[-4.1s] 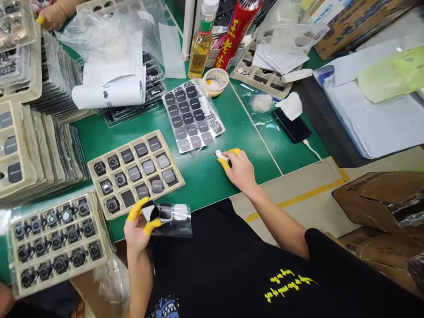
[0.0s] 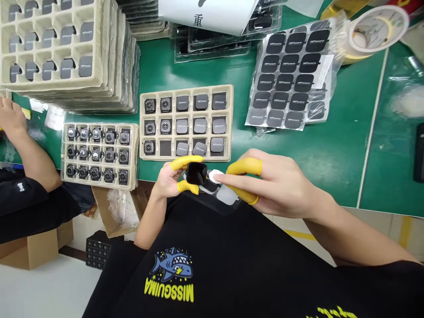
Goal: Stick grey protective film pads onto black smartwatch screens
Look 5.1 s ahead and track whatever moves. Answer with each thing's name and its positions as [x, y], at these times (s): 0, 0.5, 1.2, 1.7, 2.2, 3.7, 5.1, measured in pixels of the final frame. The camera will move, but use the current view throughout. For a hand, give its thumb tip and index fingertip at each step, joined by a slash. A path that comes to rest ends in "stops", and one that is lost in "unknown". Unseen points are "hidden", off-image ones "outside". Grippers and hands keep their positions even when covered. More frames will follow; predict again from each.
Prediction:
white cleaning wipe: [215, 176] [196, 172] [280, 149] stops
black smartwatch body: [196, 173] [199, 178] [197, 173] [207, 175] stops
clear film backing strip: [219, 195] [219, 205] [224, 179] [225, 180] [227, 179] [225, 191] [220, 182]
left hand: [195, 198]/[198, 160] [203, 195]/[206, 162] [201, 197]/[197, 157] [211, 200]/[207, 160] [210, 199]/[206, 160] [203, 202]/[208, 162] [206, 201]/[209, 162]
right hand: [234, 176]/[214, 178] [207, 181]/[195, 178] [282, 154]/[281, 149] [228, 169]/[222, 171] [231, 169]/[226, 172] [211, 170]/[215, 175] [198, 185]/[205, 163]

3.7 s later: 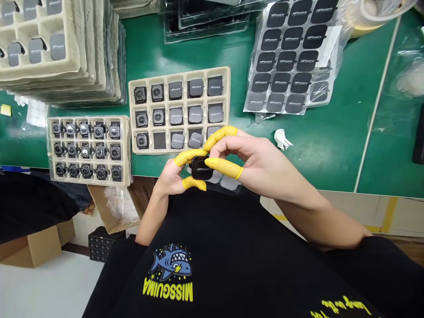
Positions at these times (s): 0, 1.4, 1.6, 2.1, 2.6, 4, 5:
black smartwatch body: [199, 168] [202, 166] [198, 168] [162, 139] [158, 140] stops
black smartwatch body: [158, 117] [158, 117] [158, 117] [158, 117] [156, 120] [186, 169] [186, 162]
clear film backing strip: [223, 183] [217, 174] [214, 193] [166, 189] [168, 185] [205, 200] [205, 181]
grey protective film pad: [203, 169] [202, 166] [199, 169] [162, 140] [158, 140] stops
left hand: [200, 196]/[204, 153] [203, 194]/[205, 154] [202, 189]/[201, 158] [151, 183]/[140, 161] [157, 177]/[148, 158] [195, 184]/[194, 156] [192, 175]/[178, 151]
right hand: [206, 162]/[212, 167] [194, 179]/[200, 155] [188, 166]/[196, 157] [166, 135]/[159, 135] [159, 120]/[162, 118] [194, 165]/[195, 168] outside

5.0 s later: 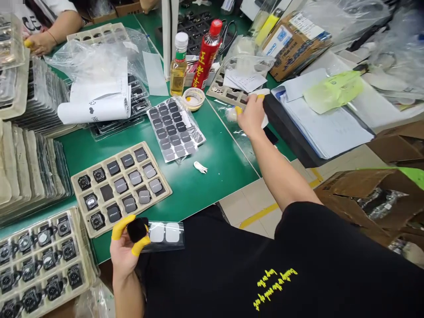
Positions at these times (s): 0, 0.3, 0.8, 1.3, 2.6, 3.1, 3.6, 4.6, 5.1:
white cleaning wipe: [199, 167] [199, 167] [152, 233] [142, 227] [146, 218] [144, 238] [147, 211] [149, 222] [136, 254]
black smartwatch body: [137, 230] [143, 224] [151, 226] [149, 232] [143, 233] [142, 236] [140, 237] [139, 241] [145, 238]
clear film backing strip: [164, 235] [167, 229] [176, 239] [177, 245] [173, 237] [172, 244] [172, 239] [172, 244] [180, 256]
left hand: [150, 237]/[133, 219] [155, 232]/[139, 214] [166, 249]/[155, 212] [164, 253]/[154, 216] [158, 253]/[146, 219] [158, 259]/[146, 220] [156, 257]/[144, 220] [154, 265]/[143, 224] [160, 261]/[153, 221]
right hand: [236, 106]/[241, 104] [199, 168]/[199, 165] [167, 231]/[155, 236] [159, 224]/[149, 230] [158, 214]/[152, 220] [160, 231]/[153, 238] [159, 206]/[153, 212] [162, 216]/[157, 220] [149, 245]/[149, 251]

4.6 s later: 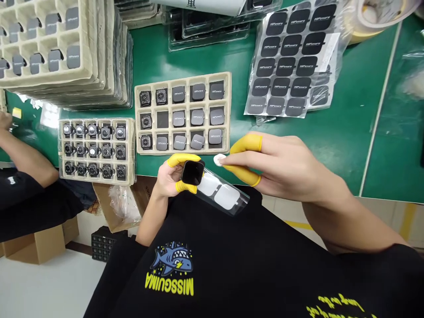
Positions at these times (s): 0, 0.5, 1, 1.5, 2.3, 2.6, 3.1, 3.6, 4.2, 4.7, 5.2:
white cleaning wipe: [219, 160] [194, 182] [220, 157] [216, 159] [267, 131] [269, 135] stops
black smartwatch body: [193, 172] [197, 173] [195, 169] [194, 170] [190, 171] [200, 176] [196, 178] [197, 178] [181, 175] [197, 171] [197, 172]
clear film backing strip: [222, 193] [225, 207] [223, 190] [225, 190] [220, 179] [224, 178] [220, 167] [216, 167] [214, 194] [213, 196] [213, 198]
grey protective film pad: hidden hidden hidden hidden hidden hidden [199, 158] [203, 159] [210, 171] [204, 173] [199, 172]
left hand: [195, 198]/[194, 160] [202, 199]/[204, 163] [198, 194]/[196, 156] [199, 194]/[198, 157] [196, 197]/[190, 157] [206, 203]/[202, 160] [203, 202]/[200, 163] [202, 204]/[201, 164] [189, 197]/[184, 162] [204, 198]/[200, 158] [199, 200]/[199, 158]
right hand: [229, 161]/[220, 163] [205, 182]/[197, 185] [226, 161]/[215, 164] [226, 164]/[215, 163] [263, 132]/[271, 135] [218, 175]/[217, 167] [216, 167]/[212, 163] [214, 150]/[210, 155] [224, 170]/[223, 173] [207, 170]/[216, 175] [204, 167]/[210, 174]

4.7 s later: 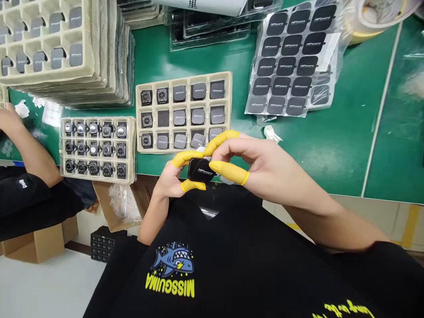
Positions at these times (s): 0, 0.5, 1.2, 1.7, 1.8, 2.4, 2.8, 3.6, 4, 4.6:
black smartwatch body: [197, 170] [197, 170] [196, 170] [196, 169] [196, 170] [198, 167] [189, 161] [161, 118] stops
black smartwatch body: [162, 95] [162, 95] [162, 95] [162, 95] [162, 95] [162, 95] [162, 95] [162, 95] [160, 98] [178, 167]
clear film backing strip: [213, 194] [213, 196] [213, 194] [213, 195] [213, 195] [209, 195] [199, 196] [174, 185] [176, 184] [191, 202]
grey protective film pad: [204, 170] [199, 170] [197, 169] [197, 170] [197, 170] [198, 167] [189, 162] [161, 118] stops
left hand: [203, 195]/[200, 156] [199, 197]/[199, 156] [197, 196]/[199, 157] [198, 195]/[200, 155] [199, 194]/[201, 155] [200, 189]/[198, 156] [194, 176]/[185, 143] [158, 175]/[150, 152] [162, 171]/[155, 150] [182, 174]/[184, 165]
right hand: [207, 166]/[216, 172] [205, 164]/[210, 171] [203, 164]/[209, 171] [205, 164]/[208, 171] [205, 165]/[208, 171] [192, 176]/[200, 159] [186, 154]/[193, 160] [161, 100]/[165, 96] [162, 102]/[159, 90] [170, 172]/[175, 163]

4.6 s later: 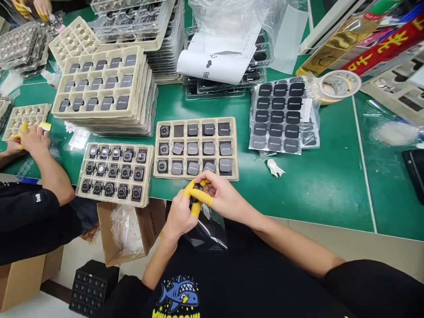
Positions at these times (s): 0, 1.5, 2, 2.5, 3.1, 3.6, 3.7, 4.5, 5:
white cleaning wipe: [274, 168] [274, 168] [274, 168] [234, 191] [233, 185] [221, 176] [228, 176] [212, 191] [222, 179]
black smartwatch body: [197, 191] [208, 180] [210, 181] [224, 185] [217, 187] [219, 185] [216, 185] [217, 184] [221, 189]
clear film backing strip: [208, 229] [215, 214] [218, 213] [231, 224] [227, 224] [226, 222] [225, 223] [224, 225] [228, 226]
left hand: [198, 198]/[200, 190] [213, 191]/[201, 174] [214, 193]/[202, 173] [227, 206]/[223, 176] [221, 208]/[218, 179] [223, 204]/[220, 178] [220, 202]/[216, 177] [221, 209]/[220, 176] [223, 213]/[223, 178]
right hand: [190, 196]/[193, 188] [416, 116]/outside [325, 145]/[328, 145] [247, 197]/[235, 189] [243, 193]/[229, 188] [234, 182]/[221, 181] [241, 180]/[225, 180] [229, 190]/[212, 194] [235, 184]/[221, 184]

